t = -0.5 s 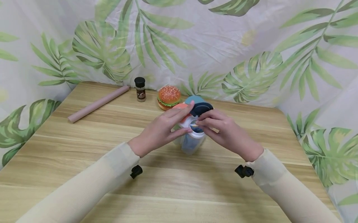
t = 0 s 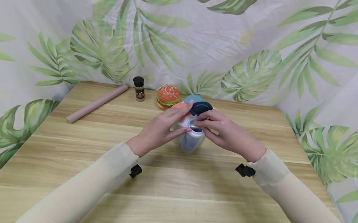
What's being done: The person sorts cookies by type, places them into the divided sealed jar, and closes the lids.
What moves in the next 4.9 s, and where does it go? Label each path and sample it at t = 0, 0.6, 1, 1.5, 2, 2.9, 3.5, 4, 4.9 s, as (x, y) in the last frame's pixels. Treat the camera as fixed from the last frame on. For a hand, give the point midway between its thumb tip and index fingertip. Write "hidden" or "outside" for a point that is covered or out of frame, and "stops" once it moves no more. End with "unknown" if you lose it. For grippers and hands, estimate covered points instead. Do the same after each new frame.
dark blue jar flip lid: (201, 108) (201, 108) (201, 108) (200, 108) (200, 111) (195, 125) stops
left hand: (185, 117) (185, 117) (185, 118) (185, 115) (186, 112) (184, 125) (185, 126) (185, 126) (186, 121)
right hand: (192, 128) (194, 127) (207, 105) (200, 107) (201, 112) (197, 132) (195, 133) stops

